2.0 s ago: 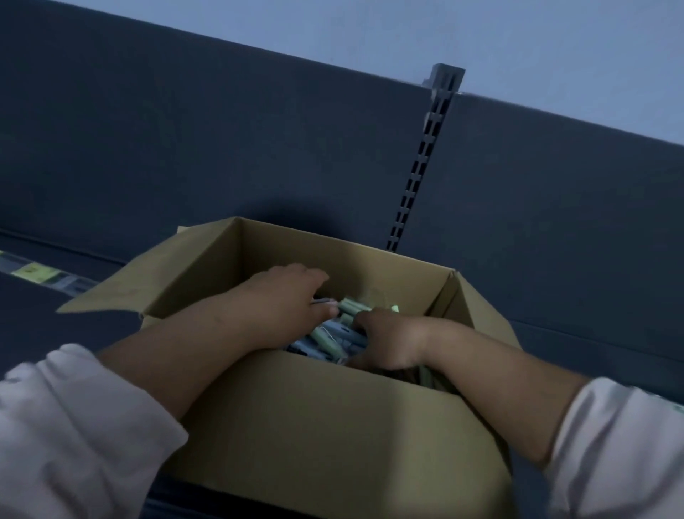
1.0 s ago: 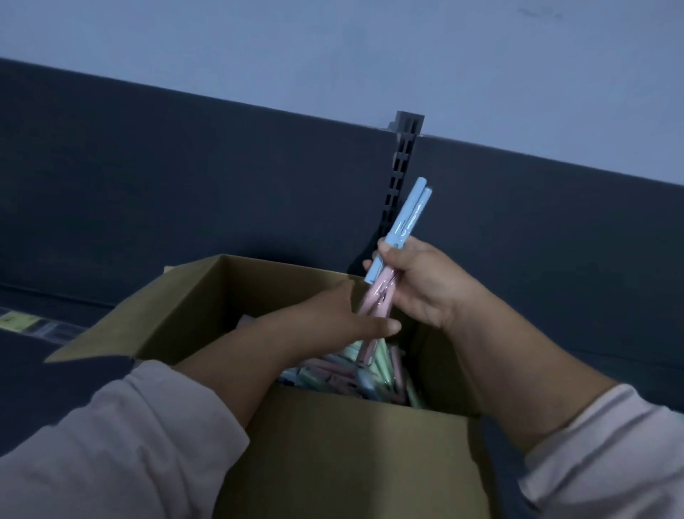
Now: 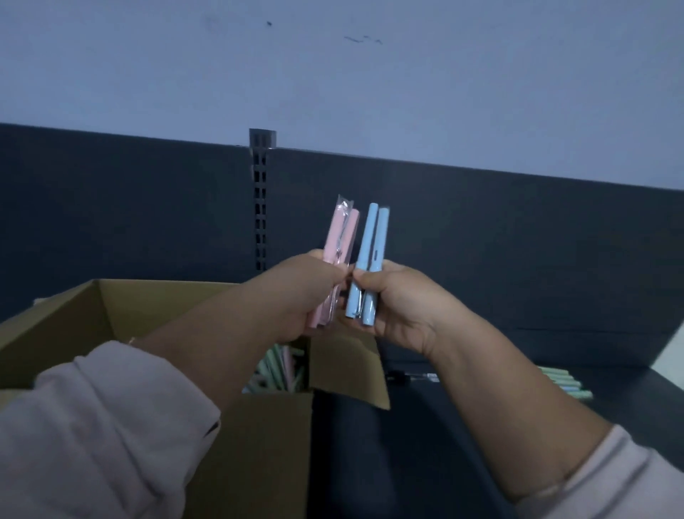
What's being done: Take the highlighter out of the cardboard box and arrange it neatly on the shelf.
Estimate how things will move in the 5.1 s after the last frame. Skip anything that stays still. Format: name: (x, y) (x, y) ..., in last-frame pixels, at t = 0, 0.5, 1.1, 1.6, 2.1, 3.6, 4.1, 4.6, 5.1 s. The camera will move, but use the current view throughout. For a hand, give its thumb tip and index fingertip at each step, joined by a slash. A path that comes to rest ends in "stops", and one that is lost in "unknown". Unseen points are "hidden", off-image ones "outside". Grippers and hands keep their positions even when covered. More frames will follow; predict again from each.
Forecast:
pair of blue highlighters: (369, 263) (504, 344) (603, 426) (582, 423) (574, 418) stops
pair of pink highlighters: (336, 262) (503, 324) (596, 411) (583, 434) stops
left hand: (350, 268)/(359, 266) (534, 312)/(528, 340) (585, 437)/(578, 422) (586, 435)/(552, 383) (589, 429)/(537, 378) (520, 383)/(517, 381) (520, 380)/(515, 371) (508, 371)/(504, 368) (531, 383)/(527, 387)
right hand: (349, 274)/(337, 268) (544, 350)/(519, 340) (612, 386)/(592, 383) (605, 406)/(594, 395) (596, 410)/(587, 386) (576, 378)/(566, 378) (544, 374)/(535, 363) (547, 373)/(537, 369) (571, 385)/(576, 385)

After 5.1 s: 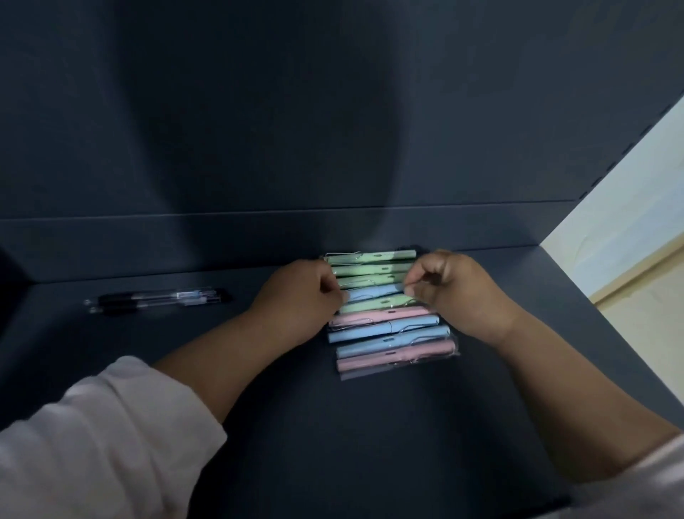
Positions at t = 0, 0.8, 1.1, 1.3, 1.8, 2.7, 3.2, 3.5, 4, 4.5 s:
pair of blue highlighters: (389, 334) (448, 382) (397, 363) (382, 367) (384, 355) (387, 342) (394, 346) (394, 346) (394, 346) (395, 324)
pair of pink highlighters: (395, 356) (426, 383) (388, 379) (384, 380) (396, 370) (407, 365) (399, 370) (399, 370) (399, 370) (395, 342)
green highlighter: (376, 304) (390, 308) (399, 306) (391, 303) (406, 275) (388, 308) (388, 308) (388, 308) (388, 308) (389, 295)
left hand: (345, 292)/(335, 298) (404, 402)/(421, 393) (349, 317)/(356, 313) (353, 320)/(345, 310) (402, 274)/(403, 266) (408, 357)/(364, 281) (321, 269)/(331, 269) (326, 274)/(333, 270) (354, 278)/(334, 251) (393, 353)/(371, 287)
right hand: (405, 289)/(407, 291) (421, 368)/(466, 370) (421, 386)/(416, 356) (431, 372)/(399, 357) (393, 286)/(389, 270) (406, 318)/(410, 288) (430, 265)/(421, 258) (415, 267)/(411, 262) (428, 259)/(429, 241) (419, 337)/(419, 286)

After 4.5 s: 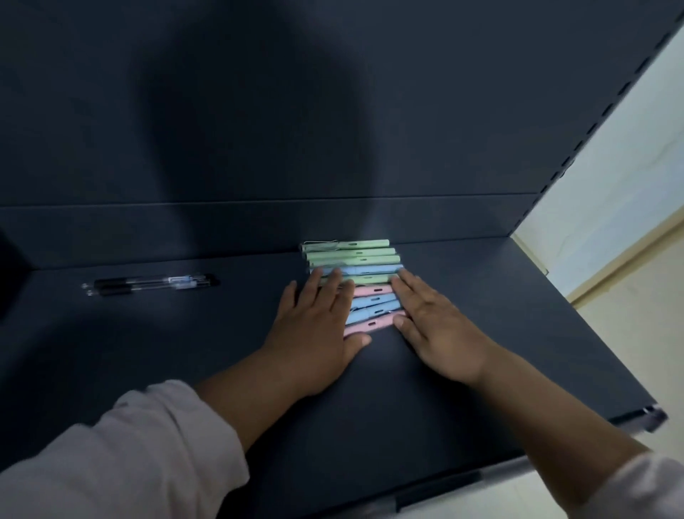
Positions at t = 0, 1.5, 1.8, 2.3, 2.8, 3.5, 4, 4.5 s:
bunch of pink, blue and green highlighters: hidden hidden hidden outside outside outside outside (42, 190)
right hand: (393, 315)/(394, 270) outside outside outside outside outside unknown

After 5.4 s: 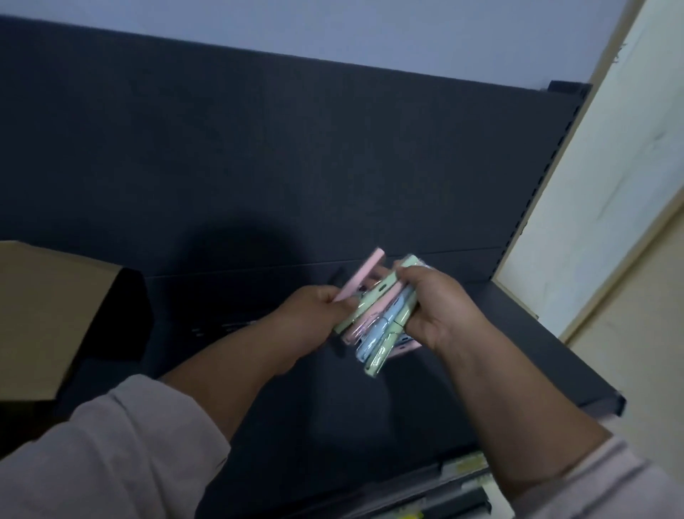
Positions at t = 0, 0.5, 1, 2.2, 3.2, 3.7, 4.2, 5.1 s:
bunch of pink, blue and green highlighters: (386, 321) (422, 353) (425, 381) (411, 387) stops
pink and green highlighter pair: (363, 287) (412, 331) (419, 356) (396, 362) stops
left hand: (359, 298)/(360, 312) (445, 383)/(413, 319) (449, 391)/(399, 330) (400, 336)/(366, 313) (10, 288)/outside outside outside outside
right hand: (389, 274)/(382, 265) (424, 308)/(424, 308) (447, 352)/(443, 322) (415, 340)/(410, 315) (70, 291)/(66, 224) outside outside outside

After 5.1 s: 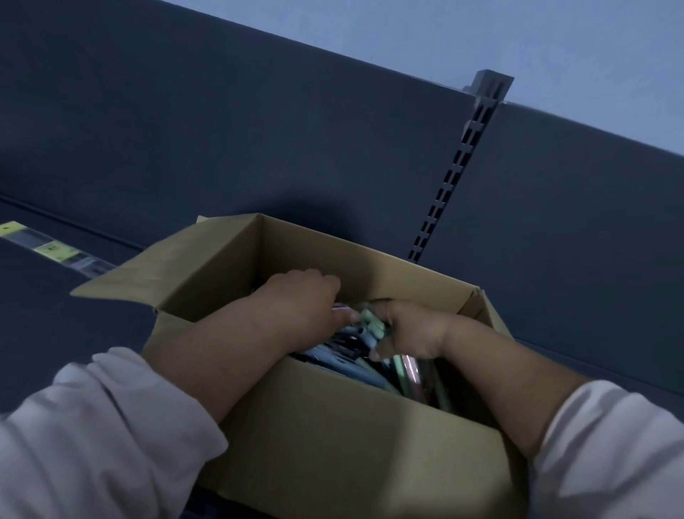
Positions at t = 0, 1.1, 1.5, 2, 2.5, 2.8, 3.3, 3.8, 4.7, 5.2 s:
bunch of mostly blue highlighters: (373, 330) (468, 220) (548, 241) outside outside outside outside outside outside outside
bunch of green and pink highlighters: hidden (423, 265) (436, 266) (556, 269) outside outside outside outside outside outside
left hand: (359, 311)/(333, 304) (407, 307)/(397, 213) (414, 293)/(413, 284) (536, 304)/(519, 302) outside outside outside outside outside outside
right hand: (367, 357)/(354, 312) (441, 202)/(443, 206) (539, 215)/(519, 211) outside outside outside outside outside outside outside

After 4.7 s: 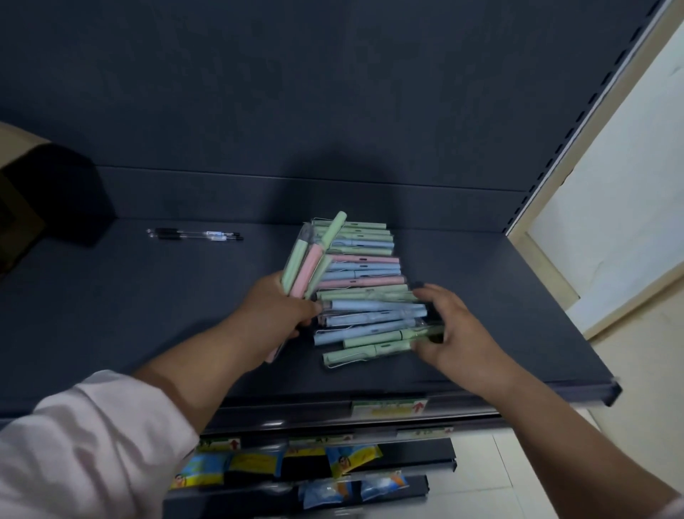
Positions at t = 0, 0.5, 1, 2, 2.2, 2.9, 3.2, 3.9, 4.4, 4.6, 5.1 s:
bunch of green and pink highlighters: (307, 269) (306, 260) (308, 251) (322, 246) (319, 246) (302, 256) (299, 252) (304, 259) (325, 257) (323, 252) (306, 234)
clear plastic wrapper: hidden (425, 303) (446, 262) (436, 244) (436, 244) (436, 244) (436, 244) (436, 244) (436, 244) (436, 244) hidden
green highlighter: (387, 336) (388, 338) (388, 338) (382, 344) (401, 326) (386, 306) (385, 305) (359, 344) (373, 348) stops
green highlighter: (369, 294) (369, 294) (369, 294) (369, 294) (369, 294) (369, 294) (369, 294) (369, 294) (378, 295) (385, 279) (413, 214)
left hand: (325, 304)/(316, 282) (323, 296)/(313, 276) (321, 288)/(313, 269) (333, 284)/(326, 264) (329, 282)/(322, 265) (313, 294)/(302, 277) (310, 291)/(300, 274) (313, 297)/(305, 277) (332, 291)/(327, 272) (332, 287)/(324, 265) (320, 269)/(309, 260)
right hand: (411, 341)/(409, 288) (435, 342)/(428, 319) (458, 288)/(451, 283) (427, 346)/(427, 336) (442, 309)/(441, 306) (376, 280)/(371, 259) (374, 317)/(375, 310) (379, 334)/(370, 311) (407, 301)/(404, 289) (417, 278)/(417, 279) (395, 225)/(389, 222)

